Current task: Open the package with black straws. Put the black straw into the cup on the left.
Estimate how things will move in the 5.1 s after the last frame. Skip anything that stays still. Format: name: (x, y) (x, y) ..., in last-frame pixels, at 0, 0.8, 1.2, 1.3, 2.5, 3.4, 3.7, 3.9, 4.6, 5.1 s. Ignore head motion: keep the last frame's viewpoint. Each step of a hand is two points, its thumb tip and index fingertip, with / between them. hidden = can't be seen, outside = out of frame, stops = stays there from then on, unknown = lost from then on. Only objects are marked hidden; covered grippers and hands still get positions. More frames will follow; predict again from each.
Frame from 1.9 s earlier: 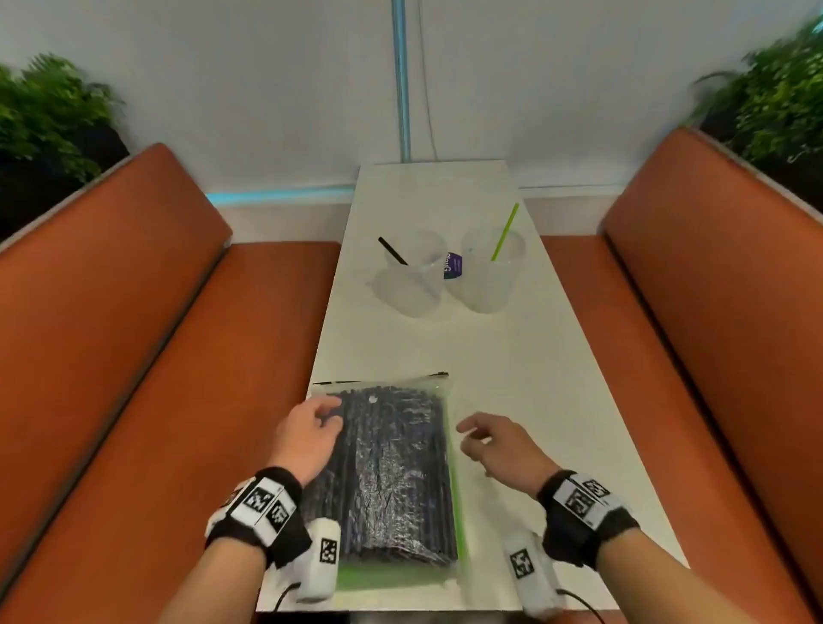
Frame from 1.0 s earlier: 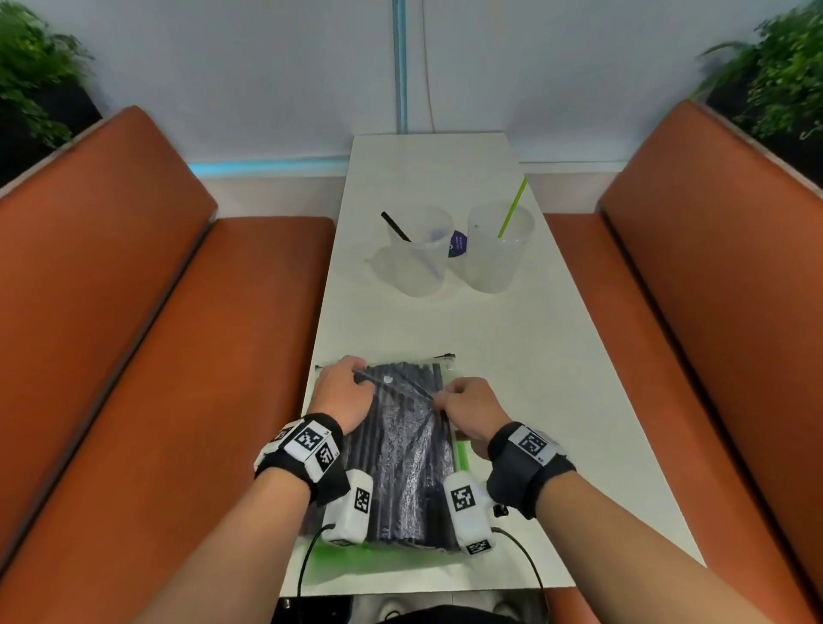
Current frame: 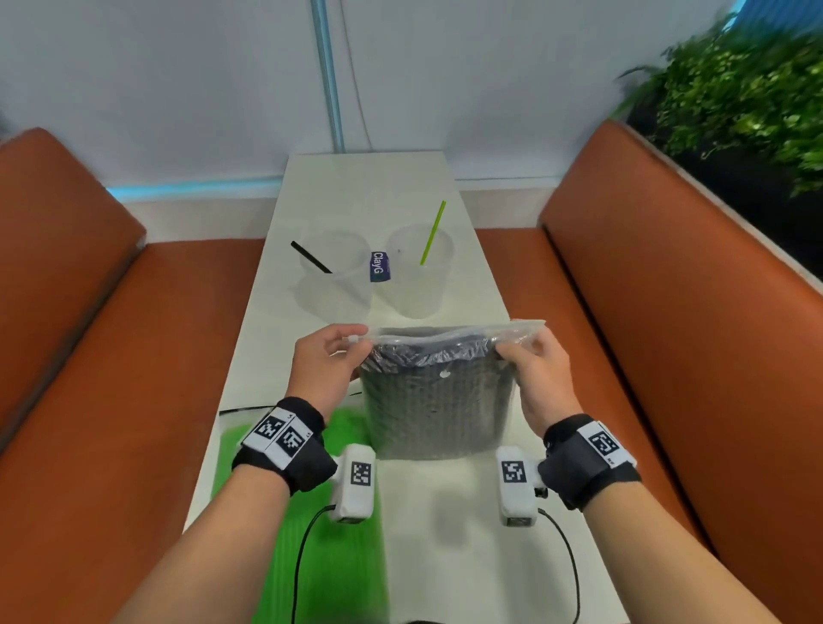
clear zip bag of black straws: (437, 390) (439, 374) (451, 365) (446, 366) (428, 370) (455, 365) (454, 363) (457, 357) (440, 394) (426, 385)
left hand: (367, 344)/(370, 332) (348, 339)/(356, 331) (363, 331)/(364, 326) (358, 329)/(361, 326) (336, 318)/(344, 319) (462, 343)/(449, 333) (425, 313)/(429, 331) (424, 306)/(430, 321) (393, 346)/(423, 301) (436, 326)/(434, 310)
right hand: (497, 347)/(505, 339) (487, 315)/(474, 303) (379, 324)/(371, 315) (368, 323)/(362, 320) (506, 306)/(499, 314) (519, 293)/(513, 287) (488, 315)/(543, 294) (511, 329)/(521, 314) (498, 348)/(464, 335) (447, 333)/(435, 300)

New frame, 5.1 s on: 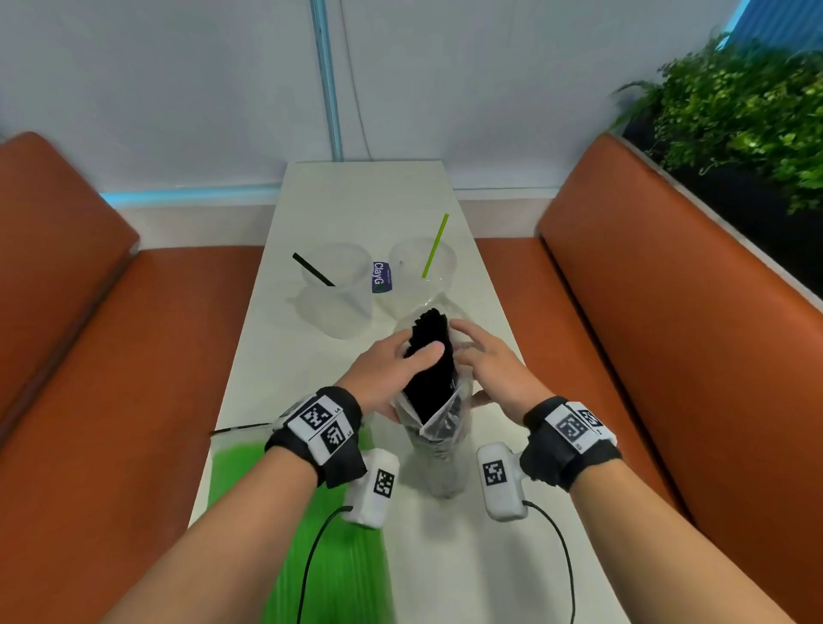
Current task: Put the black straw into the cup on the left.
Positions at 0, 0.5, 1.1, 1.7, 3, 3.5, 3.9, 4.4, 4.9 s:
clear zip bag of black straws: (435, 405) (401, 393) (306, 383) (327, 385) (415, 409) (413, 407) (288, 398) (253, 494) (246, 498)
bag of green straws: (309, 538) (309, 538) (309, 538) (309, 538) (309, 538) (309, 538) (309, 538) (309, 538) (298, 573)
translucent plastic cup with black straw: (338, 289) (338, 289) (338, 289) (379, 280) (487, 361) stops
left hand: (446, 346)/(443, 329) (399, 371)/(386, 341) (299, 353)/(284, 322) (317, 360)/(309, 325) (363, 378)/(376, 338) (363, 380)/(378, 330) (261, 342)/(313, 308) (280, 457)/(306, 423) (295, 460)/(317, 425)
right hand: (456, 352)/(442, 317) (412, 278)/(402, 281) (350, 302)/(337, 275) (397, 283)/(397, 290) (463, 355)/(458, 367) (461, 356)/(451, 358) (375, 389)/(355, 377) (370, 472)/(358, 481) (383, 528)/(364, 519)

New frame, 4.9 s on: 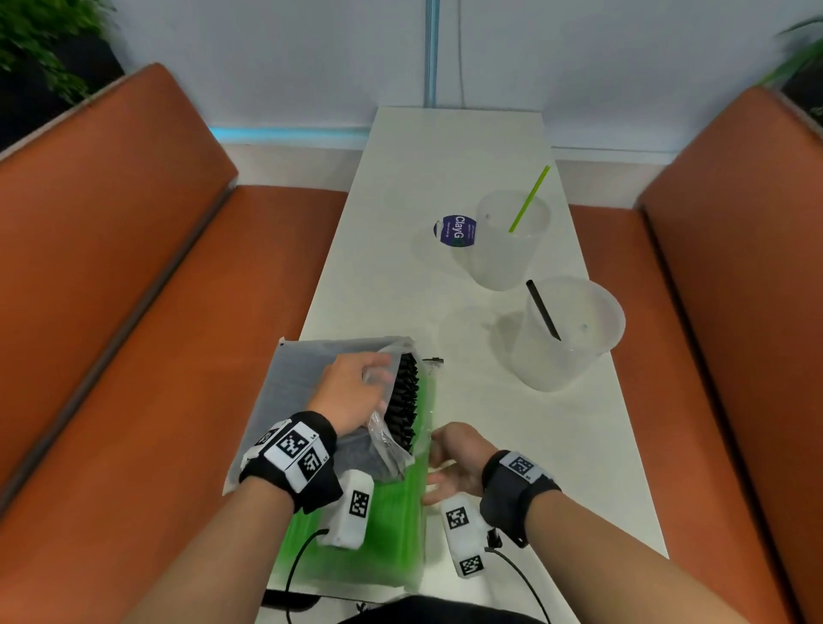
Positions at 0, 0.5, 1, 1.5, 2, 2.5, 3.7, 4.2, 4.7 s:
clear zip bag of black straws: (324, 412) (335, 397) (332, 404) (339, 405) (327, 408) (331, 405) (342, 415) stops
bag of green straws: (363, 486) (368, 460) (388, 491) stops
translucent plastic cup with black straw: (566, 332) (566, 332) (571, 327) (519, 334) stops
bunch of black straws: hidden hidden hidden hidden hidden hidden (507, 400) (509, 384) (516, 372)
left hand: (369, 387)/(392, 359) (368, 379)/(393, 350) (374, 391)/(399, 360) (386, 394)/(410, 352) (380, 385)/(405, 351) (408, 371)/(430, 352) (414, 367)/(429, 335) (451, 304)/(470, 316) (461, 289)/(473, 282)
right hand: (441, 467)/(423, 455) (445, 423)/(432, 418) (547, 338)/(559, 307) (535, 357)/(530, 346) (393, 404)/(385, 391) (411, 403)/(412, 411) (568, 425)/(564, 427) (545, 420)/(547, 417) (488, 375)/(496, 370)

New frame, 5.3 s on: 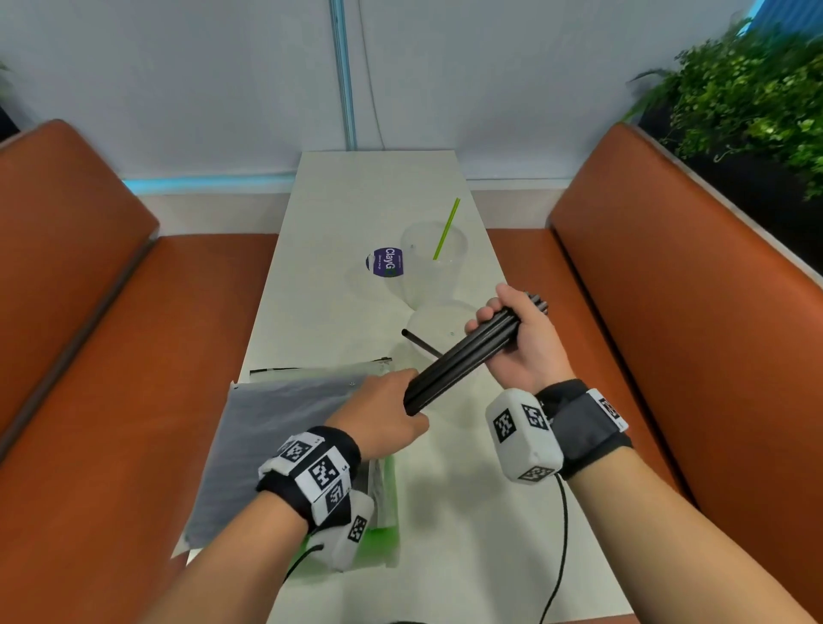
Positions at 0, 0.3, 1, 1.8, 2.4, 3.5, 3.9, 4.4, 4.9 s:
bunch of black straws: (473, 351) (462, 353) (477, 305) (428, 331) (431, 317) stops
bunch of black straws: hidden hidden hidden hidden hidden hidden hidden (373, 420) (437, 412)
left hand: (425, 417)/(423, 408) (365, 317)/(394, 327) (414, 377)/(427, 346) (417, 381)/(428, 345) (394, 373)/(393, 345) (350, 394)/(364, 359) (357, 398)/(366, 363) (354, 402)/(366, 370) (347, 404)/(361, 377)
right hand: (493, 288)/(496, 297) (508, 288)/(511, 302) (476, 259)/(487, 266) (410, 335)/(404, 324) (450, 284)/(443, 268) (360, 431)/(353, 430) (366, 434)/(354, 428) (379, 441)/(375, 415) (502, 426)/(491, 426)

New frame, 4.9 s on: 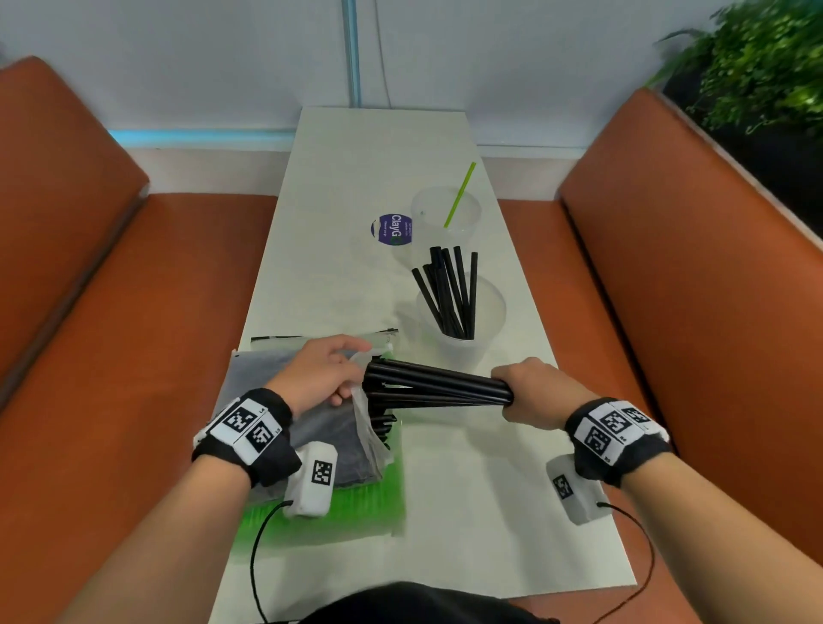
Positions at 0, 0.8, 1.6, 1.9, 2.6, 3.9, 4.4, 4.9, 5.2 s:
bunch of black straws: (447, 386) (440, 359) (479, 302) (482, 312) (523, 254) (458, 294) (453, 296) (462, 290) (462, 290)
left hand: (356, 375)/(371, 348) (384, 302)/(407, 310) (470, 384)/(459, 359) (436, 387)/(438, 368) (448, 369)/(442, 322) (419, 367)/(444, 325) (411, 371)/(404, 323) (380, 379)/(386, 333) (377, 373)/(379, 325)
right hand: (515, 403)/(504, 402) (479, 382)/(471, 376) (445, 287)/(453, 286) (486, 250)/(490, 256) (526, 200)/(543, 196) (452, 259)/(452, 246) (448, 253)/(437, 242) (420, 390)/(405, 390) (384, 400)/(373, 397)

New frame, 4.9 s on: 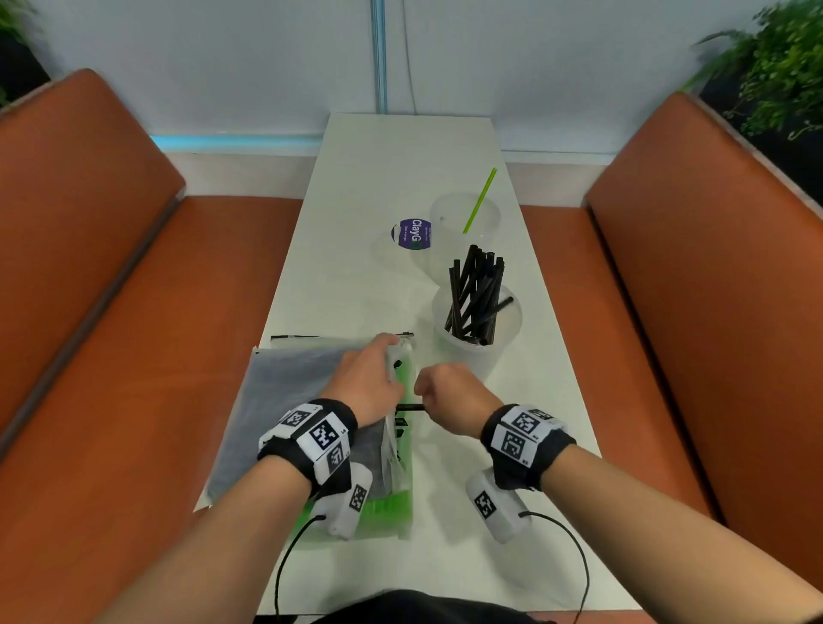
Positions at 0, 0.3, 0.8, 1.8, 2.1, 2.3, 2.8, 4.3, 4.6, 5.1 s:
bunch of black straws: hidden hidden hidden (417, 403) (476, 382) (461, 370) (448, 362) (568, 257) (522, 282) (487, 295)
left hand: (392, 381)/(399, 337) (389, 375)/(392, 328) (381, 378)/(389, 329) (372, 378)/(381, 341) (372, 362)/(383, 346) (373, 308)/(383, 306) (430, 292)/(448, 297) (438, 361)/(457, 321) (438, 367)/(466, 331) (439, 366)/(464, 330)
right hand: (432, 394)/(417, 394) (395, 403)/(385, 399) (378, 430)/(373, 412) (450, 419)/(444, 407) (544, 406)/(533, 403) (519, 407)/(515, 399) (444, 389)/(442, 373) (598, 196)/(611, 198) (522, 238)/(530, 242) (471, 299)/(506, 246)

